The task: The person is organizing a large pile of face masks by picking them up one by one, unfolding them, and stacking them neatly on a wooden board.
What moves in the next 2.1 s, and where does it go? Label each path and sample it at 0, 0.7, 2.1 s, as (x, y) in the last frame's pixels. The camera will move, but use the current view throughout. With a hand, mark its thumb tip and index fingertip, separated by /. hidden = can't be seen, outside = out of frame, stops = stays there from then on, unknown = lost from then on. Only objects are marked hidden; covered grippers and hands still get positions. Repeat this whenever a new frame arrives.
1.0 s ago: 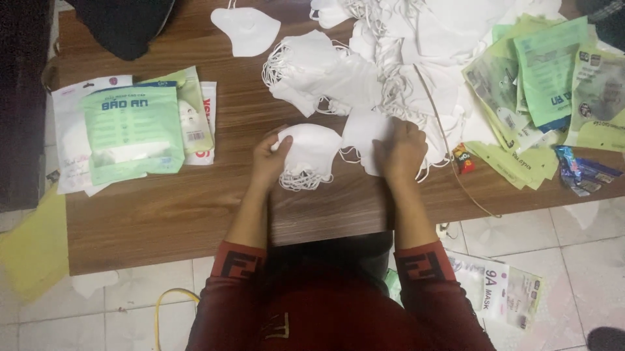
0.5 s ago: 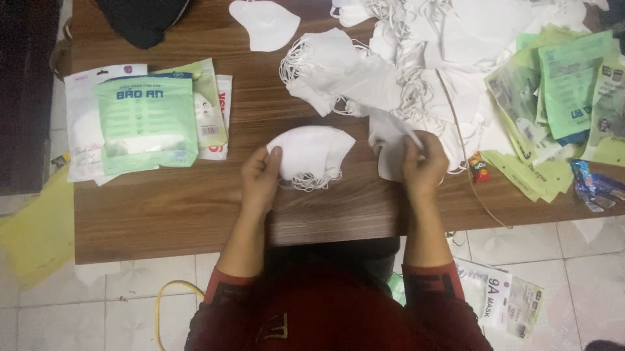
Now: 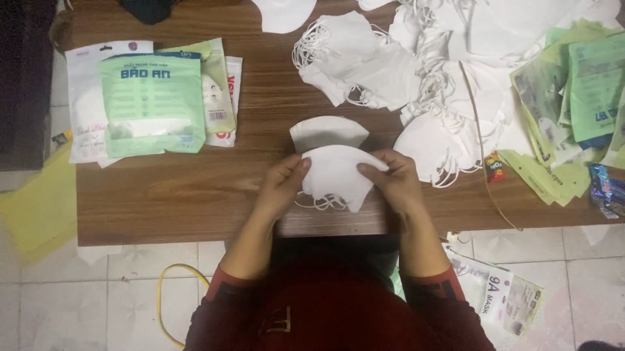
white folded face mask: (339, 174) (265, 152) (294, 156)
left hand: (305, 163)/(315, 158) (226, 148)/(232, 137) (265, 155)/(270, 149)
right hand: (359, 169)/(364, 163) (336, 146)/(359, 119) (326, 146)/(330, 135)

